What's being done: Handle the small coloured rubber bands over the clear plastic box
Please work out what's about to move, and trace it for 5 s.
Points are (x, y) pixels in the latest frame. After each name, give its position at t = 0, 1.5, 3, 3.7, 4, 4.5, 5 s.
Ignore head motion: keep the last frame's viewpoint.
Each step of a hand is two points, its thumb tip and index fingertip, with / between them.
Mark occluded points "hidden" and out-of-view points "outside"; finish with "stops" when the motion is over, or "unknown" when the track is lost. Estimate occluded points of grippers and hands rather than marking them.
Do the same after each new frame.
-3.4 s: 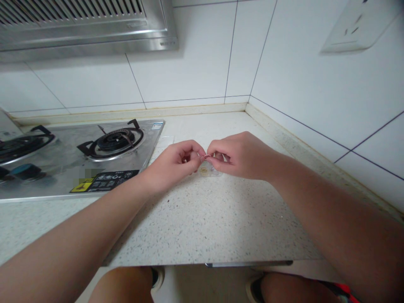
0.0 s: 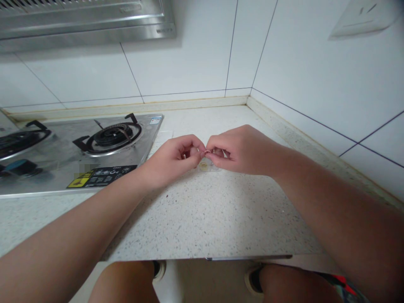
right hand: (211, 156)/(214, 158) (212, 157)/(216, 159) (213, 158)/(216, 160) (213, 158)/(216, 160) (211, 153)/(211, 153) (211, 150)/(210, 149) (211, 149)/(210, 149)

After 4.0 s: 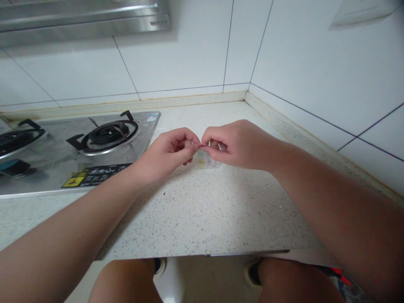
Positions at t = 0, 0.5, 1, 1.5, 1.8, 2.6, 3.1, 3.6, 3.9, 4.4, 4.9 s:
pink rubber band: (201, 146) (200, 145) (199, 145) (198, 144) (193, 143) (197, 148) (212, 147) (211, 149) (211, 150) hidden hidden
left hand: (199, 147)/(199, 150) (199, 145)/(197, 147) (200, 146)/(195, 149) (198, 144)/(197, 147) (199, 140)/(198, 146) (205, 146)/(201, 151) (182, 135)/(183, 136) (174, 137)/(173, 139) (174, 139)/(172, 141) (155, 143)/(155, 143) (147, 153)/(147, 154)
right hand: (208, 150)/(208, 149) (208, 146)/(207, 145) (208, 146)/(207, 145) (206, 144)/(208, 144) (206, 141)/(208, 143) (203, 147)/(200, 146) (218, 141)/(215, 142) (217, 145)/(215, 147) stops

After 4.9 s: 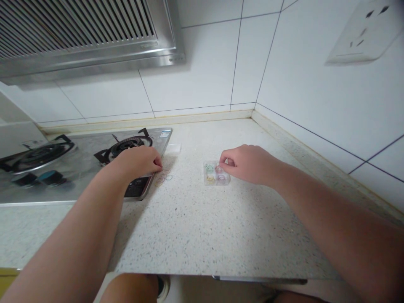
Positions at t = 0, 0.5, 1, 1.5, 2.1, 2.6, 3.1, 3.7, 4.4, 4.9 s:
pale lilac rubber band: (162, 171) (169, 170) (198, 163) (209, 161) (212, 160) (211, 160) (212, 162) (213, 162) (222, 155) (226, 152)
left hand: (160, 168)/(159, 169) (166, 165)/(164, 166) (193, 165)/(193, 165) (207, 164)/(206, 163) (214, 163)/(208, 165) (214, 162)/(207, 164) (214, 163)/(209, 166) (214, 165)/(212, 166) (214, 167)/(215, 170) (216, 170)/(217, 173)
right hand: (224, 165)/(224, 166) (223, 165)/(223, 166) (220, 164)/(219, 165) (211, 162)/(211, 158) (212, 161)/(214, 161) (213, 164)/(218, 162) (215, 164)/(218, 163) (216, 160)/(216, 162) (218, 153)/(216, 156) (220, 150)/(217, 153)

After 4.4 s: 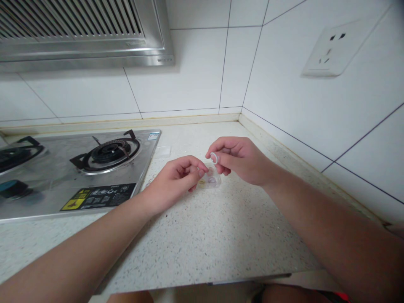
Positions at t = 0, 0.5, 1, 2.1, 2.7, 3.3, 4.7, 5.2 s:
pale lilac rubber band: (213, 158) (217, 155) (216, 156) (204, 161) (204, 167) (203, 165) stops
right hand: (210, 157)/(207, 159) (211, 154)/(209, 156) (211, 154)/(209, 157) (208, 161)/(209, 163) (205, 166)/(206, 168) (205, 165)/(205, 164) (205, 172)/(201, 162) (205, 171)/(201, 162)

